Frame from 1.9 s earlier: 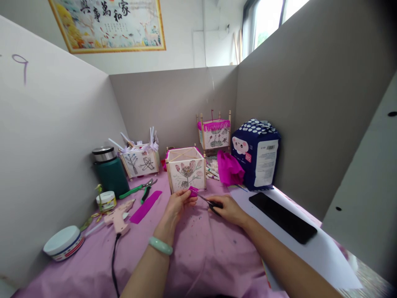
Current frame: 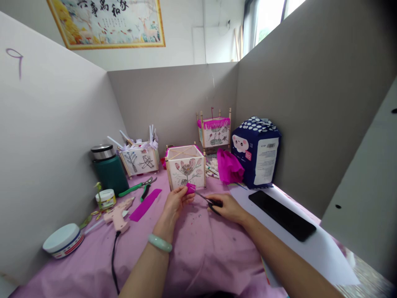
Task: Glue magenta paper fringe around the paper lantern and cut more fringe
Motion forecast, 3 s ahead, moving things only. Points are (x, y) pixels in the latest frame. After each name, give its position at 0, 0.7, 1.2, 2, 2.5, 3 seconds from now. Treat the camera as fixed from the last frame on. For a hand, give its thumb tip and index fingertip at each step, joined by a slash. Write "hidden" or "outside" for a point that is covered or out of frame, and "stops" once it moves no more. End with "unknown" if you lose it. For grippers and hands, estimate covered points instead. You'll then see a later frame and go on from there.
right hand: (209, 208)/(203, 200) (209, 207)/(204, 200) (208, 207)/(203, 200) (209, 206)/(203, 199) (213, 204)/(205, 197) (217, 203)/(212, 192)

